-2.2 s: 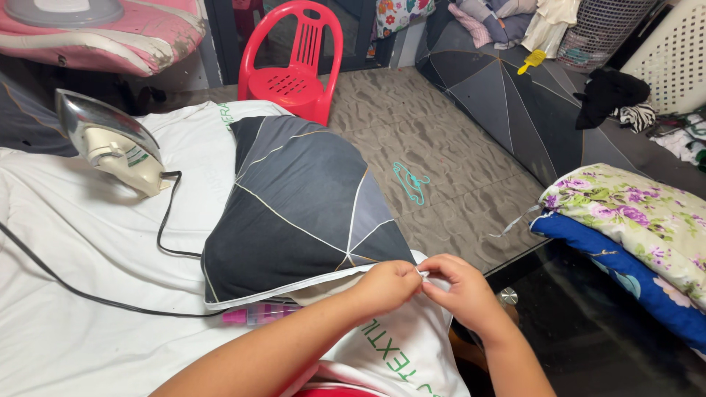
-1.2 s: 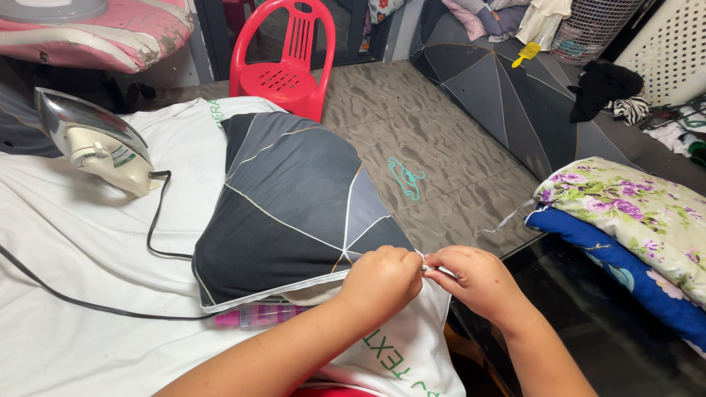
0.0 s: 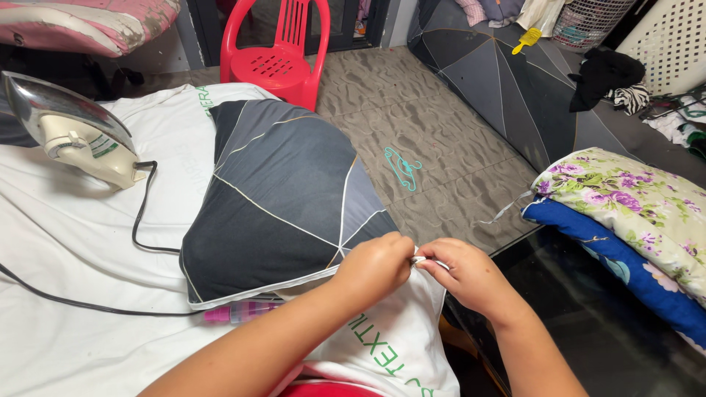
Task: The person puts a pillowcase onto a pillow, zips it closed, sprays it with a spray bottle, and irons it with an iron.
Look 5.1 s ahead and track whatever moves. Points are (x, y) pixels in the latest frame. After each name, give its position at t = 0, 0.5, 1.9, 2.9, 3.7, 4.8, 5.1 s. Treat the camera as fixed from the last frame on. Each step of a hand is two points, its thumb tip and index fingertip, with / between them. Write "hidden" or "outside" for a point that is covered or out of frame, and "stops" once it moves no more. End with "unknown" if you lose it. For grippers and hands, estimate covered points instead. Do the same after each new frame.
pillow in gray geometric pillowcase: (285, 204) (284, 202) (286, 204) (285, 203) (293, 193) (290, 200) (290, 201)
left hand: (408, 261)/(406, 252) (411, 263)/(406, 260) (402, 252)/(396, 257) (393, 242)/(390, 221) (399, 233)/(406, 230) (395, 240)/(402, 248) (396, 240)/(402, 248)
right hand: (421, 267)/(421, 259) (422, 266)/(421, 258) (412, 256)/(409, 238) (414, 235)/(400, 234) (408, 235)/(408, 226) (407, 247)/(409, 241) (404, 249)/(406, 238)

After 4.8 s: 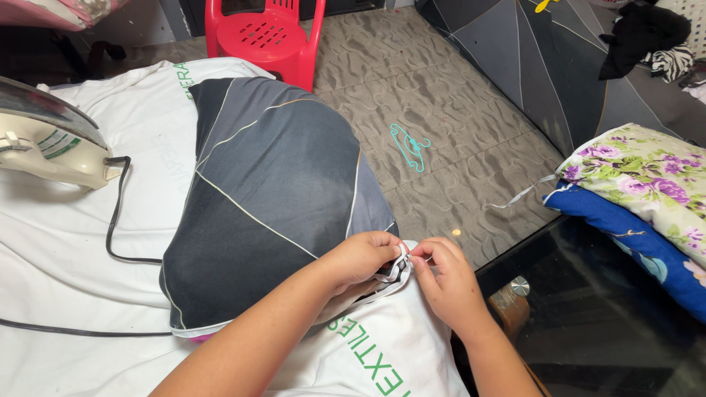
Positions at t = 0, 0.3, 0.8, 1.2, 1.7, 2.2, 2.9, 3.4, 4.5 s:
left hand: (400, 248)/(408, 257) (401, 248)/(409, 257) (397, 249)/(403, 259) (395, 246)/(401, 256) (396, 249)/(402, 254) (402, 249)/(408, 253) (354, 290)/(360, 280) (295, 317)/(324, 300) (381, 306)/(373, 309)
right hand: (414, 259)/(417, 252) (411, 262)/(413, 248) (406, 265)/(409, 256) (403, 263)/(407, 261) (405, 266)/(408, 266) (401, 277)/(403, 276) (411, 296)/(411, 296) (400, 321)/(400, 316) (404, 292)/(403, 286)

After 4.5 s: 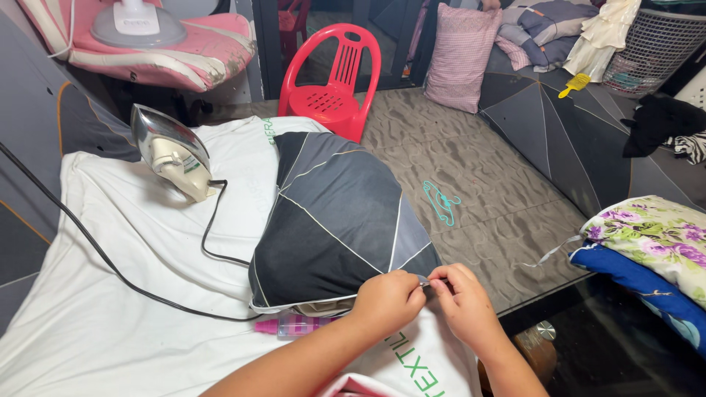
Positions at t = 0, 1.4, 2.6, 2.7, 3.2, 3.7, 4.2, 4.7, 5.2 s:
pillow in gray geometric pillowcase: (336, 224) (338, 213) (290, 248) (296, 240) (298, 238) (302, 222) (302, 222) (302, 222) (297, 241)
cream electric iron: (173, 152) (173, 152) (173, 152) (173, 152) (173, 152) (184, 146) (185, 118) (177, 129) (181, 126)
left hand: (417, 290)/(411, 294) (220, 287)/(209, 284) (268, 276)/(232, 238) (273, 286)/(242, 246) (187, 250)/(172, 253) (191, 239)/(195, 252) (40, 51)/(22, 34) (174, 237)/(159, 272) (204, 251)/(165, 219)
right hand: (435, 282)/(434, 278) (392, 199)/(428, 207) (296, 166)/(311, 129) (286, 207)/(300, 174) (256, 189)/(264, 173) (182, 172)/(196, 167) (198, 136)/(200, 134) (185, 153)/(207, 145) (365, 190)/(385, 174)

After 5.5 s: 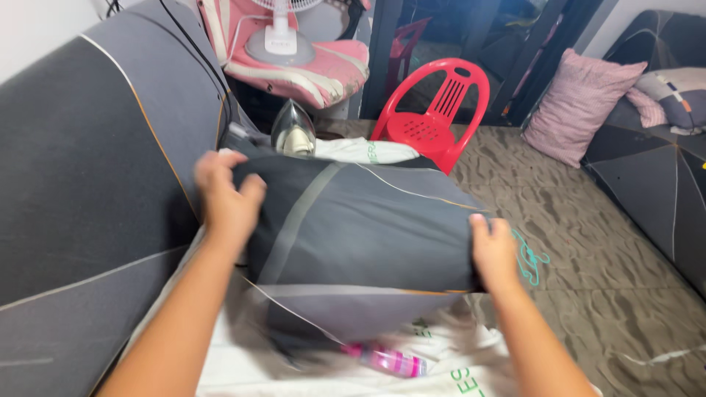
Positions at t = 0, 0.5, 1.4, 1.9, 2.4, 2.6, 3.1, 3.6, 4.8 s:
pillow in gray geometric pillowcase: (359, 243) (328, 229) (317, 234) (312, 247) (296, 239) (301, 246) (310, 238) (302, 236) (299, 230)
pink spray bottle: (388, 360) (367, 323) (483, 304) (485, 310) (489, 316) (483, 288) (450, 198) (351, 175) (404, 198)
left hand: (256, 182)/(237, 156) (235, 191)/(228, 182) (233, 308)/(233, 242) (226, 248)/(211, 231) (165, 210)/(164, 208) (160, 209)/(168, 212) (165, 201)/(175, 208) (152, 193)/(175, 198) (167, 193)/(188, 199)
right hand: (472, 222)/(482, 227) (374, 329)/(374, 306) (492, 284)/(511, 259) (484, 293)/(510, 261) (476, 299)/(491, 263) (469, 270)/(486, 237) (440, 183)/(452, 157) (338, 177)/(339, 139) (391, 218)/(387, 183)

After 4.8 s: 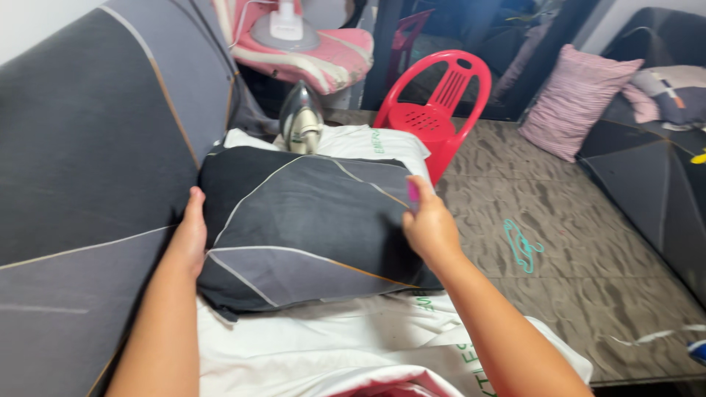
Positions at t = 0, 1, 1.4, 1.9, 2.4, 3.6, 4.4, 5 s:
pillow in gray geometric pillowcase: (314, 229) (327, 238) (326, 235) (340, 233) (347, 241) (311, 235) (329, 234) (322, 226)
cream electric iron: (301, 121) (301, 121) (301, 121) (312, 110) outside (694, 215) (537, 226) (441, 245)
pink spray bottle: (415, 201) (393, 337) (391, 337) (387, 338) stops
left hand: (195, 189)/(209, 197) (248, 212)/(203, 198) (257, 203)/(225, 201) (286, 229)/(258, 206) (282, 231)/(260, 212) (459, 283)/(490, 248) (249, 240)/(250, 202) (391, 149)/(357, 136)
right hand: (406, 217)/(402, 184) (385, 338)/(370, 308) (326, 150)/(335, 142) (318, 109)/(319, 106) outside/(612, 4) outside (582, 212)/(572, 228) (456, 231)/(448, 239)

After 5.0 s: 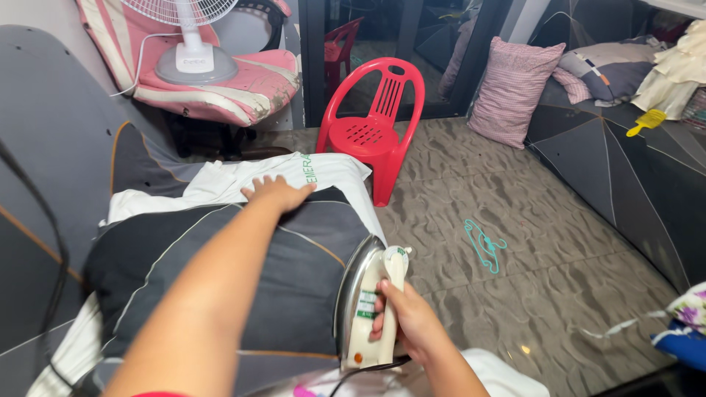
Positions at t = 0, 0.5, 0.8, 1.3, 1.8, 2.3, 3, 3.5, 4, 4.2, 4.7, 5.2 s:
pillow in gray geometric pillowcase: (248, 287) (271, 234) (270, 238) (275, 246) (255, 250) (257, 243) (261, 242) (259, 246) (262, 248) (253, 246) (266, 248) (258, 243)
cream electric iron: (370, 303) (386, 290) (383, 292) (379, 306) (381, 305) (372, 228) (396, 240) (400, 287) (403, 291) (389, 256) (356, 203) (374, 246)
left hand: (312, 187)/(275, 176) (318, 142)/(318, 139) (315, 200)/(307, 187) (186, 284)/(156, 288) (133, 306)/(121, 305) (146, 302)/(137, 296) (153, 301)/(145, 295) (141, 290)/(117, 296) (153, 339)/(133, 314) (138, 340)/(130, 308) (143, 344)/(152, 321) (130, 338)/(140, 316)
right hand: (385, 283)/(379, 292) (405, 273)/(390, 277) (390, 275)/(387, 283) (389, 295)/(388, 285) (398, 293)/(419, 259) (388, 202)/(403, 188) (411, 221)/(414, 206) (414, 266)/(424, 243) (416, 264)/(426, 242) (406, 233)/(416, 207) (366, 175)/(373, 160) (385, 223)/(393, 202)

